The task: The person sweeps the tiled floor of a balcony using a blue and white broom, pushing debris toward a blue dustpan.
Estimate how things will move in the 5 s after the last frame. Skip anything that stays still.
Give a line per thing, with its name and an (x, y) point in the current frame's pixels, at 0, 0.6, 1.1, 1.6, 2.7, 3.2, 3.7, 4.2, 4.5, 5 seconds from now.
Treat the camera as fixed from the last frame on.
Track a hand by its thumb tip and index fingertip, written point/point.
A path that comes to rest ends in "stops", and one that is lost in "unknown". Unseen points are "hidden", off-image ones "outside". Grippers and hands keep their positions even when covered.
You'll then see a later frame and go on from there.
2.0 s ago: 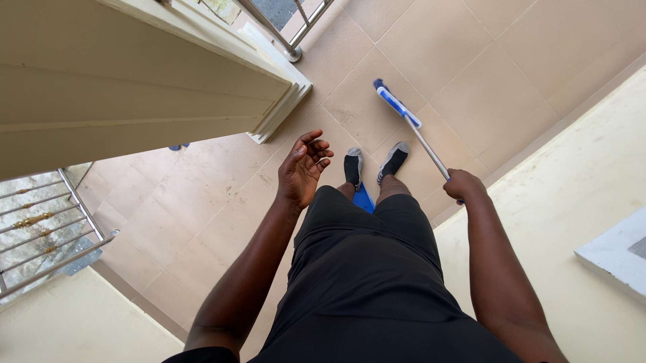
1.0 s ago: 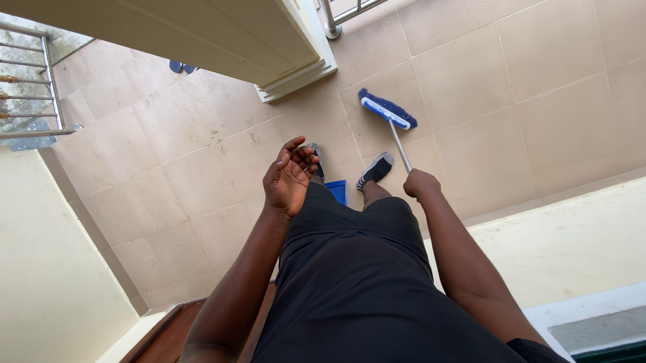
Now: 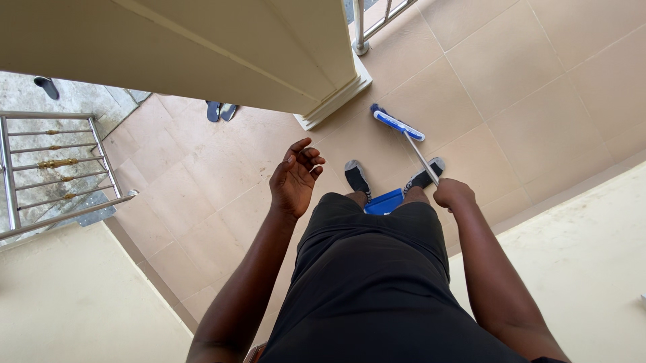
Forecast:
blue and white broom: (416, 150) (387, 149) (379, 136) (373, 139) (388, 159) (408, 184) (422, 173) (413, 169) (378, 182) (362, 161)
left hand: (293, 156)/(308, 140) (270, 157)/(287, 142) (260, 158)/(278, 144) (254, 158)/(271, 143) (289, 155)/(306, 140) (319, 169)/(335, 152) (329, 191)/(343, 172) (313, 216)/(324, 197) (297, 210)/(311, 192) (214, 205)/(235, 188)
right hand: (445, 194)/(441, 188) (418, 184)/(416, 176) (392, 180)/(394, 173) (392, 180)/(392, 175) (423, 207)/(418, 190) (433, 224)/(432, 210) (439, 219)/(437, 213) (439, 221)/(436, 209) (398, 226)/(397, 215) (371, 203)/(373, 196)

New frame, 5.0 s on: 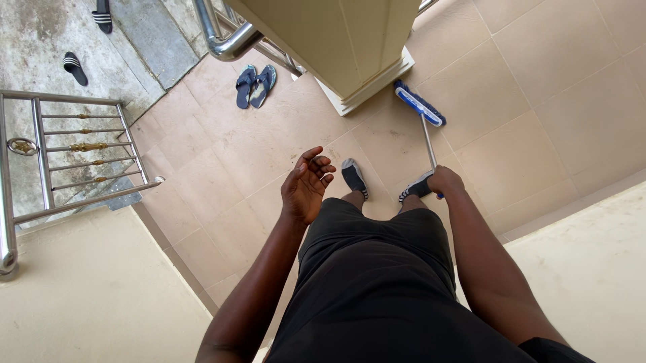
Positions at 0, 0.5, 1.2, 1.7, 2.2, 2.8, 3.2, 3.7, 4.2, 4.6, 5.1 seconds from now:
blue and white broom: (427, 136) (402, 145) (372, 153) (383, 159) (405, 176) (426, 185) (431, 187) (452, 185) (493, 134) (527, 74) (555, 13)
left hand: (304, 164)/(320, 149) (266, 158)/(284, 144) (258, 154)/(277, 141) (265, 149)/(286, 136) (308, 150)/(328, 140) (339, 170)/(357, 157) (362, 179)/(378, 165) (414, 187)/(428, 170) (458, 124)/(471, 112) outside outside
right hand: (436, 180)/(436, 175) (417, 191)/(417, 179) (393, 197)/(393, 181) (414, 216)/(414, 196) (418, 222)/(418, 217) (436, 231)/(436, 225) (454, 258)/(459, 240) (462, 240)/(466, 222) (512, 215)/(515, 189) (560, 154)/(551, 131) (592, 75)/(580, 64)

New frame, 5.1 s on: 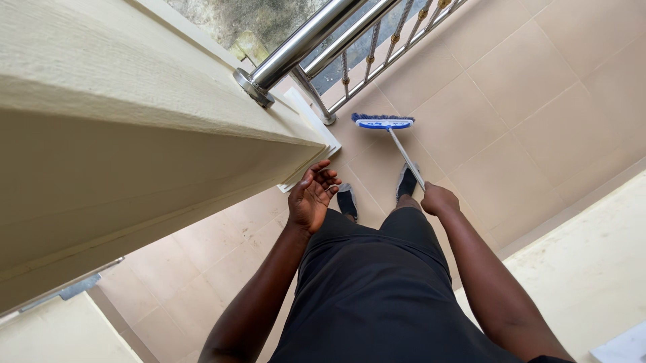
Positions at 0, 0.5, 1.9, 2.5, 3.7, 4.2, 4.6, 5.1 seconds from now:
blue and white broom: (402, 150) (404, 112) (401, 167) (384, 182) (365, 219) (367, 229) (385, 209) (397, 216)
left hand: (309, 176)/(327, 162) (337, 165)/(347, 146) (355, 216)/(356, 192) (310, 289)/(314, 260) (278, 321)/(288, 290) (286, 311)/(297, 281) (298, 297)/(310, 269) (319, 280)/(331, 256)
right hand: (432, 200)/(427, 187) (434, 141)/(431, 133) (453, 174)/(443, 170) (417, 200)/(418, 199) (403, 247)/(396, 236) (412, 262)/(407, 244) (430, 244)/(426, 230) (433, 256)/(432, 251)

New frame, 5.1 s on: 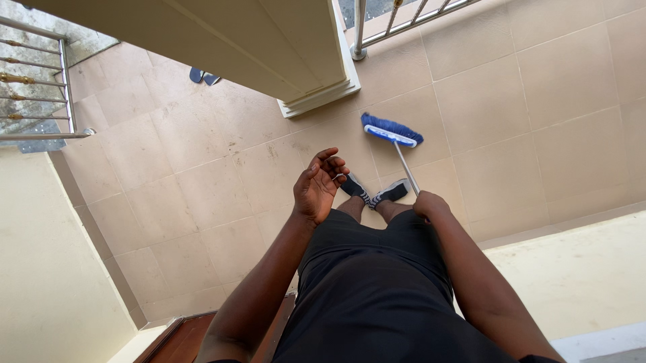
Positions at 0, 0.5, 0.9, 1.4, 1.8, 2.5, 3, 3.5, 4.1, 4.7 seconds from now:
blue and white broom: (403, 160) (425, 157) (419, 170) (421, 180) (442, 175) (401, 190) (384, 164) (345, 157) (327, 164) (356, 189)
left hand: (316, 165)/(335, 149) (347, 167)/(363, 154) (345, 175)/(361, 159) (356, 181)/(370, 165) (368, 192)/(378, 176) (333, 183)/(349, 170) (269, 180)/(290, 168) (222, 184)/(245, 171) (229, 177)/(253, 166) (292, 181)/(313, 172)
right hand: (425, 210)/(424, 207) (441, 206)/(439, 193) (457, 226)/(450, 207) (454, 231)/(452, 215) (450, 225)/(450, 217) (405, 235)/(406, 226) (380, 214)/(385, 206) (354, 207)/(357, 194) (341, 214)/(343, 202) (357, 244)/(363, 232)

